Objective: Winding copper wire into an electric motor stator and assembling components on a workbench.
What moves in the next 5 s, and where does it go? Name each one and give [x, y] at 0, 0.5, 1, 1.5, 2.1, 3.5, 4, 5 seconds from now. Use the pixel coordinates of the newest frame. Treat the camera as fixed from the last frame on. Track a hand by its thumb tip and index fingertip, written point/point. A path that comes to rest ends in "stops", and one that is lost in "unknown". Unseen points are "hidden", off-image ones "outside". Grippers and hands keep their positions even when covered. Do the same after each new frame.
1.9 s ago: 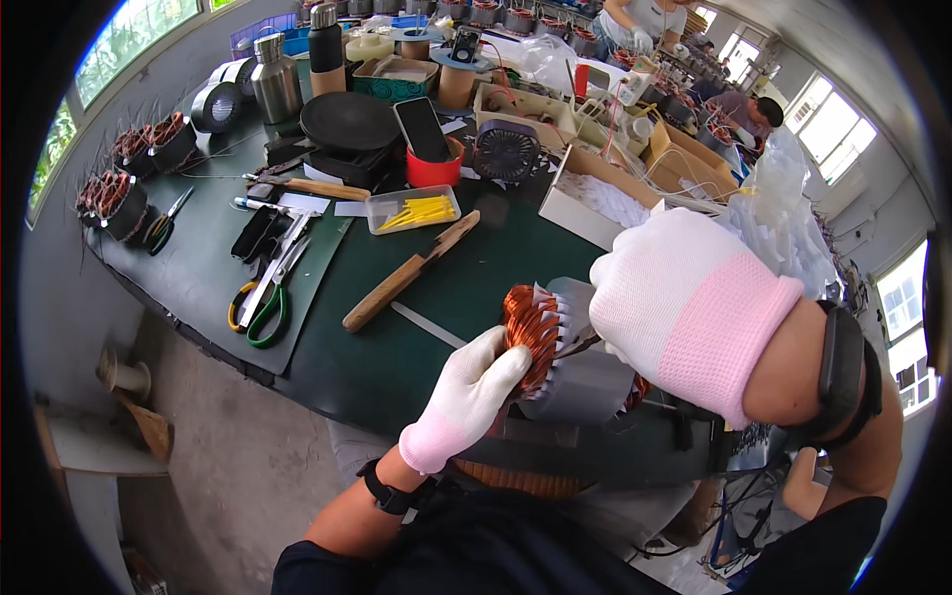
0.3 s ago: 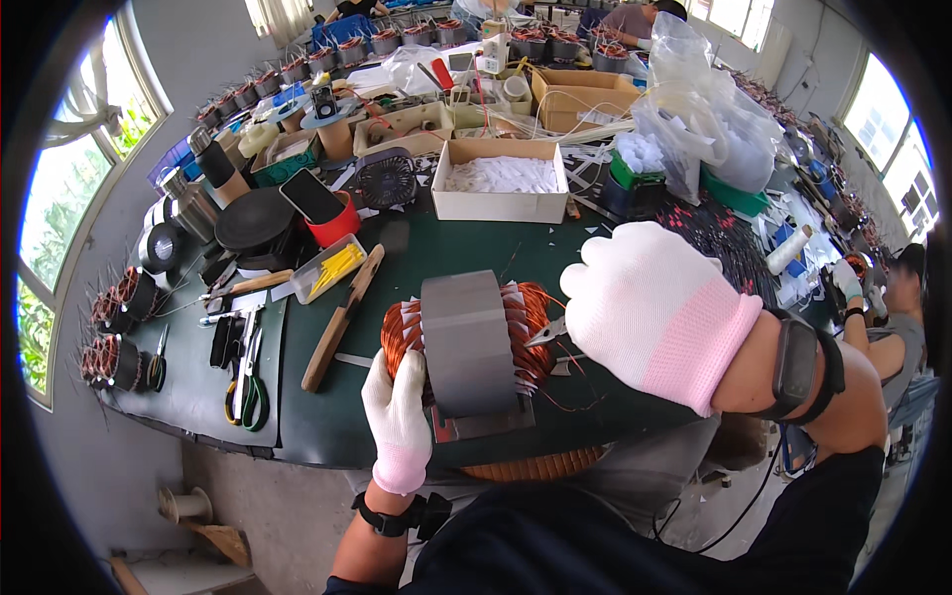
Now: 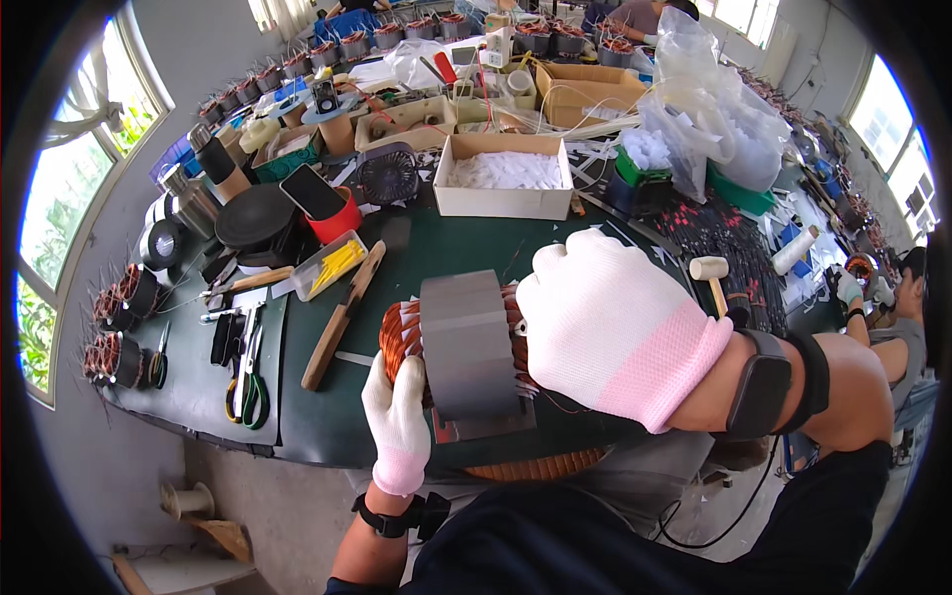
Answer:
yellow-handled needle-nose pliers: [522, 327] [547, 342] hidden hidden [558, 362] [543, 367] [544, 369] [574, 292]
right hand: [563, 343]/[570, 331] [589, 360]/[593, 345] [588, 400]/[592, 382] [561, 374]/[558, 348] [610, 404]/[615, 400] [591, 382]/[597, 347] [593, 378]/[600, 347] [615, 329]/[649, 299]

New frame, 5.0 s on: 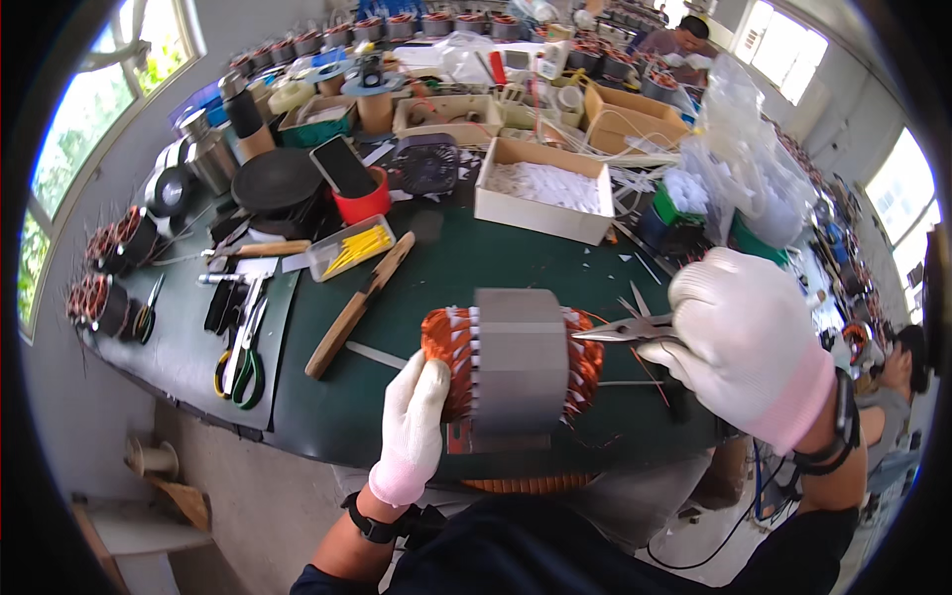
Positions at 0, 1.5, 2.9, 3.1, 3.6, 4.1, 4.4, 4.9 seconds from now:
grey motor stator with copper windings: [515, 361] [498, 360] [510, 366] [510, 363] [505, 360] [498, 362] [533, 362] [476, 365]
yellow-handled needle-nose pliers: [632, 329] [492, 342] [632, 383] [636, 378] [632, 382] [632, 380] [632, 377] [640, 386]
left hand: [439, 363]/[464, 345] [445, 379]/[462, 367] [424, 379]/[441, 359] [422, 404]/[428, 369] [381, 378]/[393, 361] [353, 396]/[337, 351] [360, 337]/[363, 319] [344, 386]/[345, 365]
right hand: [663, 369]/[703, 347] [558, 349]/[571, 338] [629, 395]/[643, 399] [630, 390]/[644, 393] [626, 394]/[638, 397] stops

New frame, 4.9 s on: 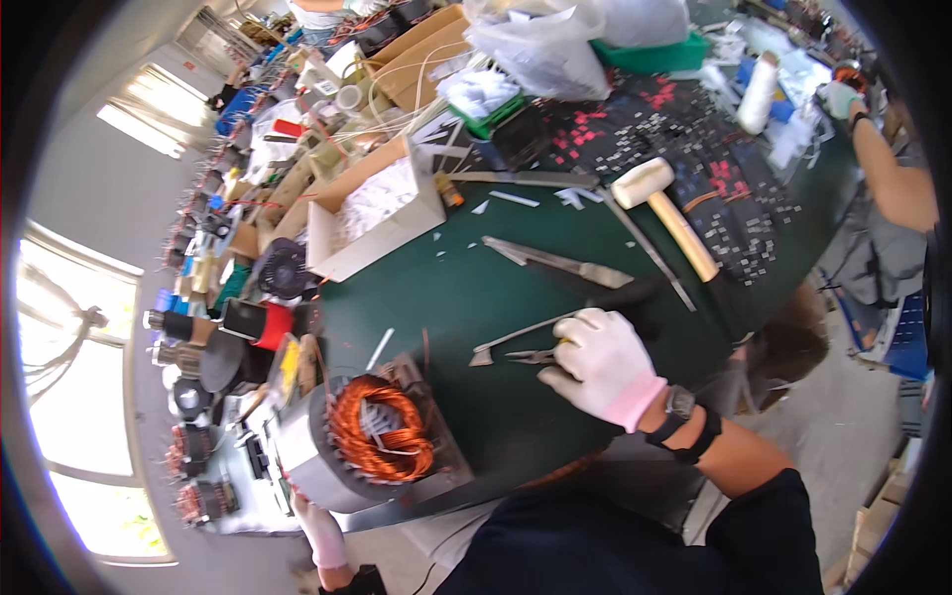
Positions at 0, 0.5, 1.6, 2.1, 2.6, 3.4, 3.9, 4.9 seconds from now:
grey motor stator with copper windings: [354, 440] [362, 436] [363, 416] [363, 416] [363, 416] [363, 416] [323, 427] [328, 426]
white mallet with wooden handle: [666, 213] [672, 214] [643, 332] outside [417, 465] [557, 389] [684, 358] [484, 403]
flat wooden stick with dark marks: [309, 363] [309, 363] [299, 433] [357, 492] [358, 476] [462, 425] [577, 385] [426, 412]
metal stator stand: [431, 431] [431, 431] [431, 431] [431, 431] [431, 431] [409, 450] [395, 461] [399, 460]
left hand: [317, 482]/[314, 465] [448, 492]/[420, 478] [337, 477]/[329, 468] [377, 519]/[359, 516] [381, 502]/[362, 504] [510, 436]/[488, 417] [448, 476]/[436, 458] [557, 423]/[552, 418]
right hand: [552, 373]/[569, 365] [711, 290]/[724, 268] [588, 384]/[603, 398] [484, 576]/[524, 560] [468, 522]/[494, 506] [549, 485]/[543, 458] [666, 431]/[664, 394] [574, 405]/[592, 392]

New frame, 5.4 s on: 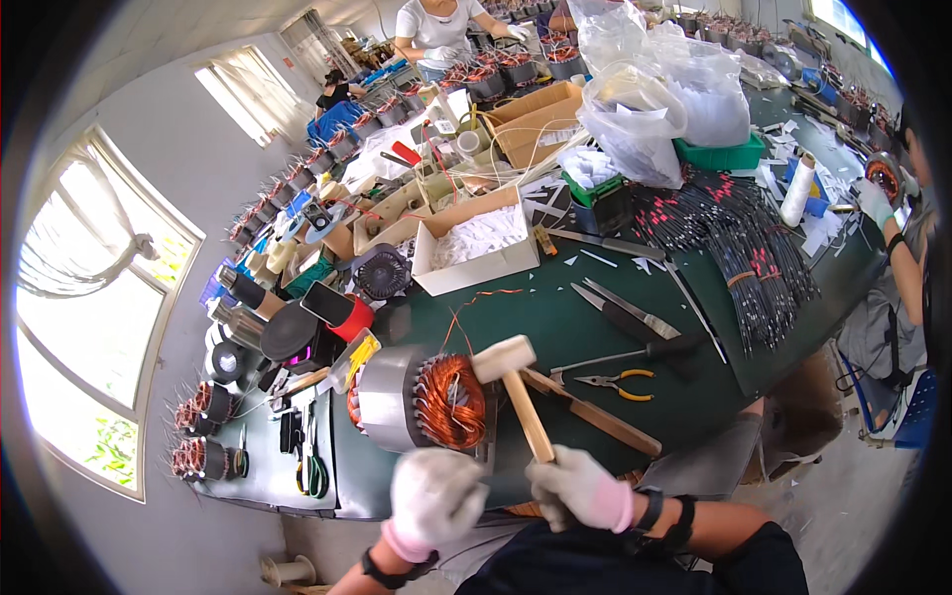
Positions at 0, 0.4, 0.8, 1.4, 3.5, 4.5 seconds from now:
grey motor stator with copper windings: [416, 399] [416, 399] [416, 399] [419, 398] [414, 463] [469, 419]
white mallet with wooden handle: [516, 390] [509, 378] [549, 365] [574, 327] stops
left hand: [475, 488]/[477, 469] [442, 360]/[429, 328] [321, 262]/[341, 241] [480, 479]/[476, 451] unknown
right hand: [539, 462]/[545, 474] [531, 458]/[538, 466] [590, 427]/[595, 406] [468, 424]/[465, 405] [480, 438]/[492, 435] [498, 371]/[483, 380]

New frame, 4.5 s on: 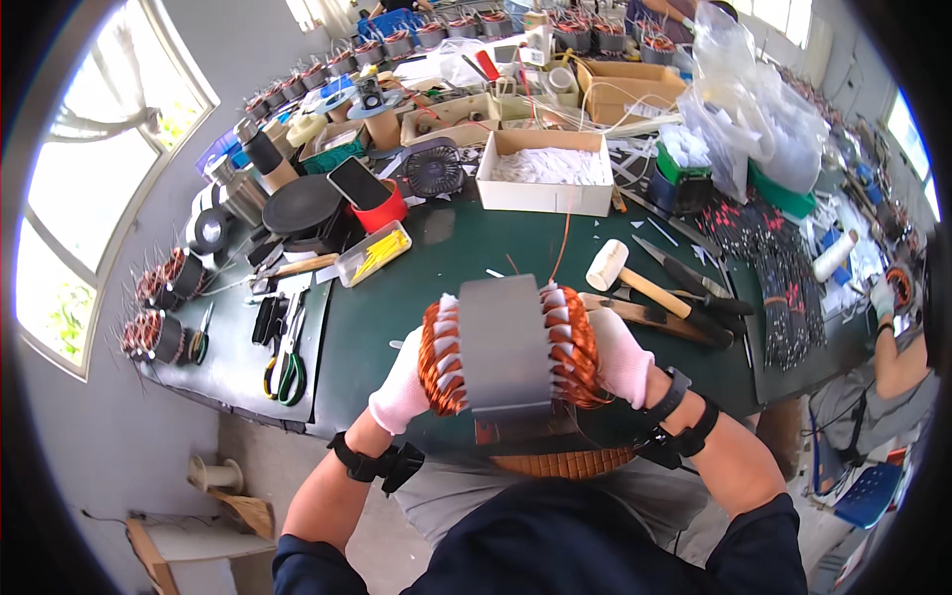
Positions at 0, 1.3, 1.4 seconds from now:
grey motor stator with copper windings: [507, 345] [527, 344] [523, 344]
left hand: [447, 334]/[461, 330] [449, 361]/[445, 358] [448, 362]/[443, 360]
right hand: [560, 301]/[549, 304] [600, 266]/[593, 284] [596, 269]/[590, 287]

